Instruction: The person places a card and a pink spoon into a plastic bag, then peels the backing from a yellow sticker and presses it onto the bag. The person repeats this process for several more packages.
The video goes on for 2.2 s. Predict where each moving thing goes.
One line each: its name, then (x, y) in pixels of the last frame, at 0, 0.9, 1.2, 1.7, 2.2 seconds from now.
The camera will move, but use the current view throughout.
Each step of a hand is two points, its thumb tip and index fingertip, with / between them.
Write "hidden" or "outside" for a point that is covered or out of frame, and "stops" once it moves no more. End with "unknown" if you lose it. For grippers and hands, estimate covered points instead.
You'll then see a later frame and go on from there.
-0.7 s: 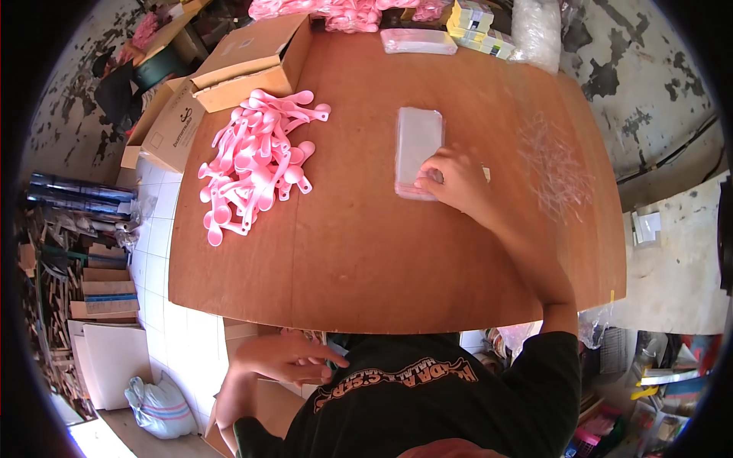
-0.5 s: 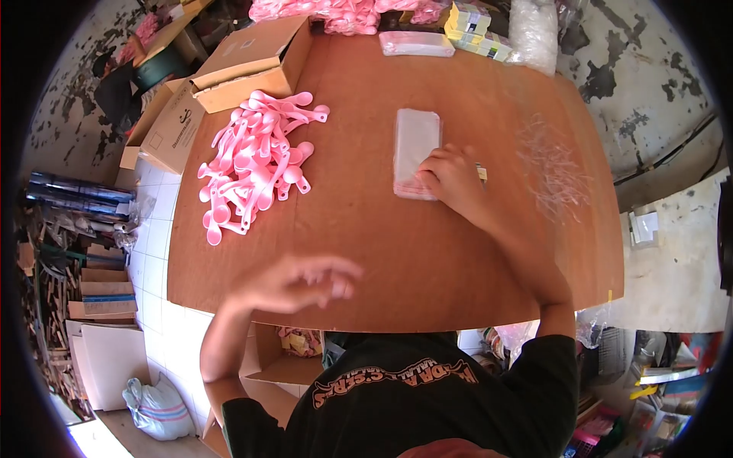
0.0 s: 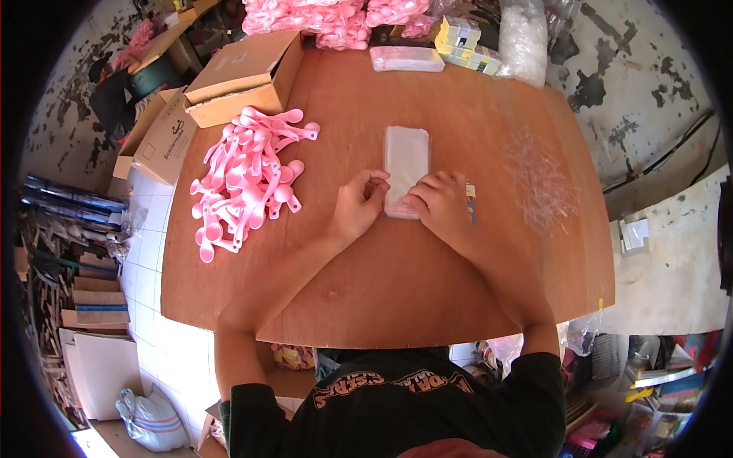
left hand: (385, 188)/(388, 178) (379, 184)/(382, 181) (385, 203)/(397, 183) (394, 201)/(396, 195) (389, 197)/(391, 195)
right hand: (407, 200)/(415, 197) (401, 214)/(407, 208) (404, 208)/(410, 204) (410, 206)/(412, 204) (467, 233)/(465, 211)

